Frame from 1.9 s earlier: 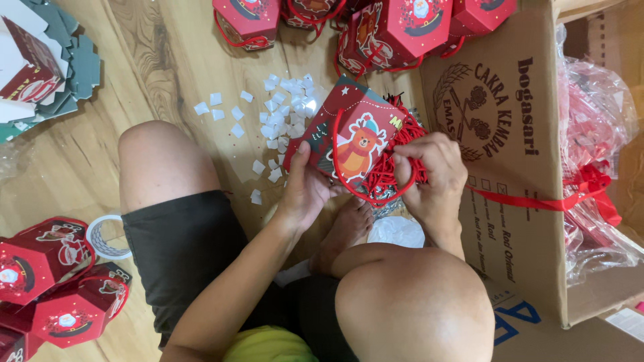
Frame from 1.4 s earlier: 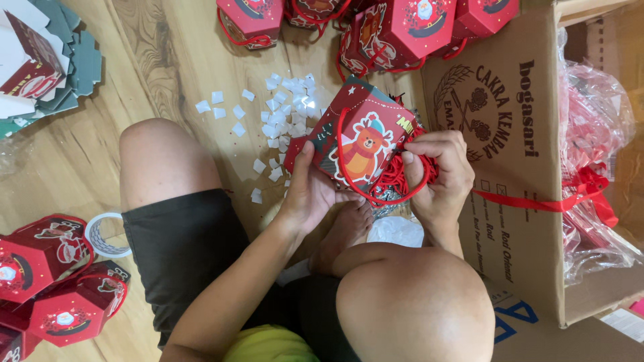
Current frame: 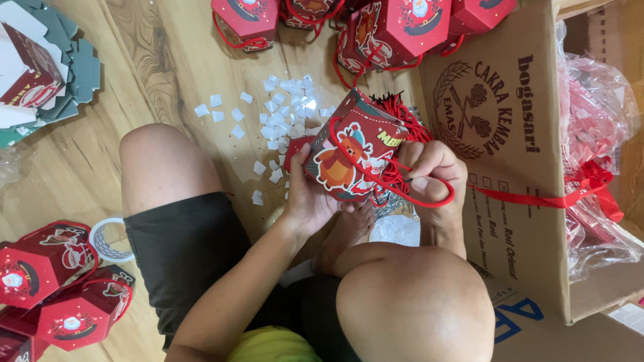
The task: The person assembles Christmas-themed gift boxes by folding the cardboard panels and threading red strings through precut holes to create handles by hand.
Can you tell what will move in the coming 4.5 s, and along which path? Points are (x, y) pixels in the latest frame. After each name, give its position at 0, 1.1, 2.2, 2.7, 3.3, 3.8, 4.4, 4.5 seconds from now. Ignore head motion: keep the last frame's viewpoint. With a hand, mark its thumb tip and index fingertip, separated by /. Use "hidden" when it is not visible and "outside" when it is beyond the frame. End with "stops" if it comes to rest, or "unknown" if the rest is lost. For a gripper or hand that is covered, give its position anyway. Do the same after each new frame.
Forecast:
red hexagonal Christmas gift box: (356, 148) (256, 181) (102, 250) (227, 201) (184, 263) (116, 265) hidden hidden
red handle cord: (392, 189) (437, 285) (368, 328) (204, 314) hidden hidden hidden hidden
left hand: (309, 150)/(352, 167) (298, 272)/(126, 133) (236, 341)/outside (180, 253)/(230, 168) (204, 290)/(218, 179) outside/(72, 275) unknown
right hand: (413, 189)/(417, 184) (470, 244)/(469, 238) (390, 290)/(389, 221) (242, 344)/(225, 301) outside/(235, 334) (240, 315)/(244, 291) outside/(219, 346) (225, 358)/(236, 319)

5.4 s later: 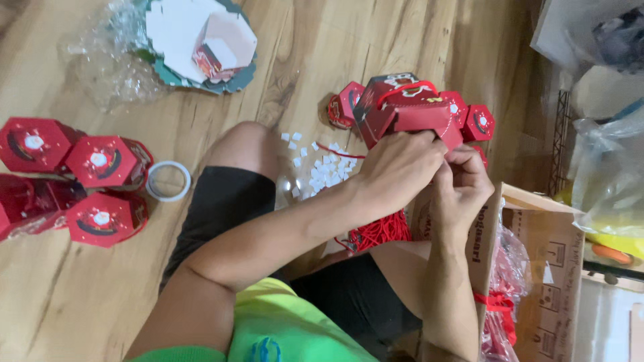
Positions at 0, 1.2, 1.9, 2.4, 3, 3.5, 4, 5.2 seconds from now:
red hexagonal Christmas gift box: (404, 113) (415, 130) (419, 147) (463, 213) (447, 216) (455, 216) (457, 217) (446, 212)
left hand: (436, 155)/(431, 167) (420, 130)/(425, 128) (406, 159)/(408, 151) (453, 225)/(456, 227) (435, 229)/(439, 224) (441, 251)/(446, 246) (434, 248)/(439, 251) (422, 238)/(427, 240)
right hand: (442, 161)/(445, 167) (450, 154)/(439, 146) (431, 165)/(435, 164) (470, 242)/(475, 234) (467, 242)/(465, 244) (477, 246)/(469, 246) (467, 249)/(461, 253) (449, 245)/(449, 241)

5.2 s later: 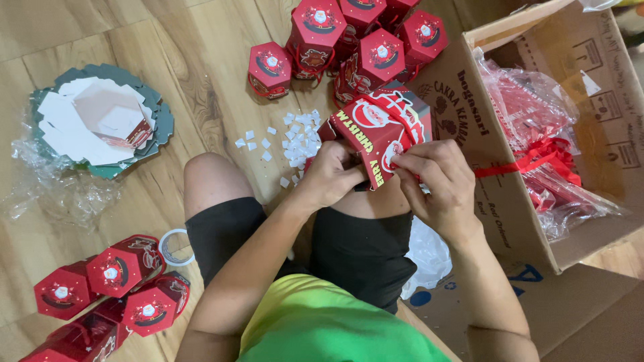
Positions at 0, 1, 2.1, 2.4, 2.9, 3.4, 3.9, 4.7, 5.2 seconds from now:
red hexagonal Christmas gift box: (380, 136) (370, 137) (362, 131) (358, 138) (360, 132) (360, 133) (359, 129) (381, 138) (379, 147)
left hand: (378, 174)/(385, 172) (377, 186)/(378, 154) (364, 188)/(366, 162) (355, 185)/(354, 154) (362, 177)/(357, 142) (362, 189)/(364, 141) (370, 183)/(374, 157) (399, 201)/(395, 164) (368, 186)/(379, 187)
right hand: (398, 169)/(394, 167) (393, 165)/(395, 169) (385, 172)/(384, 165) (384, 175)/(382, 167) (382, 176)/(382, 171) (380, 176)/(383, 174) (393, 184)/(392, 184) (407, 156)/(405, 161) (403, 154)/(403, 159)

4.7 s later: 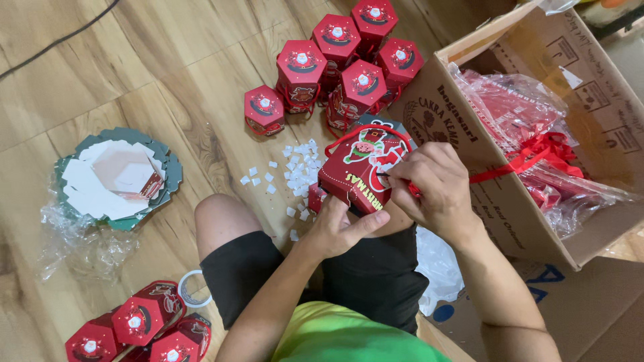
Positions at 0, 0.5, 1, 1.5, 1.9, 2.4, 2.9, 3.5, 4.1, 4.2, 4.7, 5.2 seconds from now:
red hexagonal Christmas gift box: (366, 166) (367, 173) (370, 172) (380, 173) (320, 124) (235, 183) (249, 156) (150, 135) (243, 108) (256, 102) (283, 120) (261, 107)
red handle cord: hidden hidden hidden hidden hidden (209, 206) (276, 207) (260, 143) (318, 64) (329, 63) (334, 97) (333, 124)
left hand: (393, 222)/(383, 188) (363, 210)/(374, 210) (361, 196)/(376, 191) (368, 203)/(369, 201) (357, 210)/(339, 160) (220, 195)/(217, 181) (226, 180)/(225, 163) (164, 174)/(159, 162) (260, 162)/(261, 161) (271, 160)/(270, 157) (291, 156)/(285, 156) (284, 159)/(285, 153)
right hand: (392, 180)/(391, 184) (388, 178)/(388, 183) (379, 223)/(382, 188) (367, 230)/(414, 153) (352, 115)/(342, 74) (292, 152)/(305, 150) (299, 205)/(289, 194) (318, 129)/(327, 140) (393, 61)/outside (381, 62)/outside (354, 65)/(341, 63) (345, 82)/(322, 102)

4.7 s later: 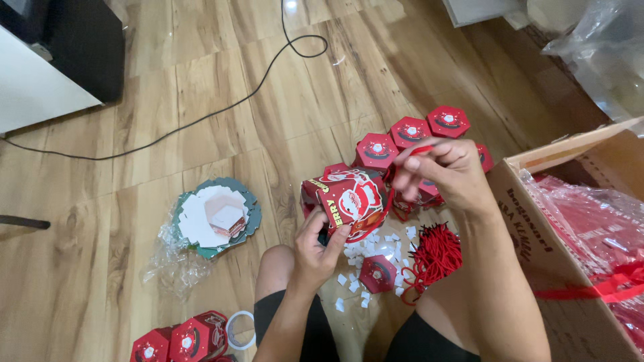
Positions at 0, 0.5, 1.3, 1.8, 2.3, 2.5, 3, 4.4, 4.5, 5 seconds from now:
red hexagonal Christmas gift box: (347, 201) (333, 189) (344, 200) (338, 202) (329, 192) (326, 190) (327, 198) (335, 233) stops
red handle cord: (389, 191) (386, 212) (385, 230) (369, 234) (345, 231) (342, 230) (349, 235) (360, 258) (361, 258) (355, 266)
left hand: (348, 229)/(343, 228) (342, 231)/(343, 226) (328, 238)/(331, 217) (332, 230)/(338, 236) (332, 229)/(337, 229) (331, 232)/(334, 230) (337, 233)/(341, 229) (330, 239)/(330, 226) (336, 241)/(335, 232) (325, 242)/(336, 237)
right hand: (409, 170)/(399, 167) (399, 182)/(380, 193) (381, 194)/(369, 190) (366, 206)/(362, 215) (356, 228)/(374, 240) (359, 228)/(379, 234) (353, 218)/(364, 226) (343, 262)/(332, 215) (341, 262)/(332, 221) (344, 256)/(335, 212)

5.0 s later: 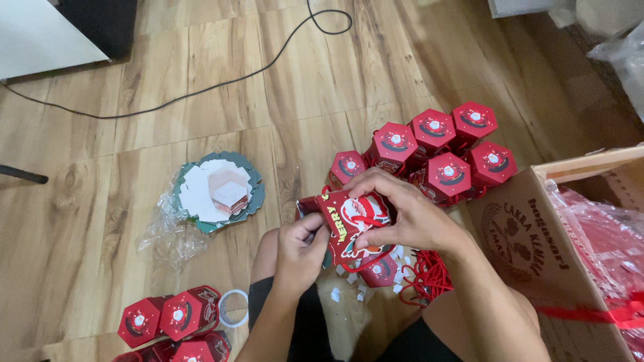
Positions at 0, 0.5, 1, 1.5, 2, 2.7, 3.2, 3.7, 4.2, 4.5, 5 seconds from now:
red hexagonal Christmas gift box: (349, 224) (360, 190) (338, 218) (326, 228) (312, 214) (342, 204) (338, 223) (335, 220) (340, 215) (341, 211) (352, 208)
red handle cord: (366, 263) (388, 243) (339, 264) (330, 260) (319, 255) (364, 245) (350, 258) (336, 272) (345, 277) (345, 269) (359, 256)
red hexagonal lid: (378, 270) (378, 270) (378, 270) (372, 262) (370, 184) (378, 196) (358, 227) (348, 230) (359, 224) (362, 221) (385, 207)
left hand: (335, 233)/(347, 230) (300, 220)/(288, 191) (297, 233)/(315, 220) (335, 259)/(293, 205) (310, 239)/(289, 199) (349, 252)/(294, 184) (305, 234)/(309, 177) (296, 202)/(313, 171) (291, 196)/(323, 172) (300, 193)/(345, 179) (339, 232)/(313, 175)
right hand: (356, 253)/(352, 204) (404, 201)/(391, 158) (373, 225)/(360, 201) (360, 287)/(388, 252) (392, 189)/(378, 154) (365, 240)/(397, 148) (380, 280)/(400, 166) (362, 288)/(379, 176) (372, 284)/(379, 181) (363, 263)/(380, 176) (386, 228)/(416, 150)

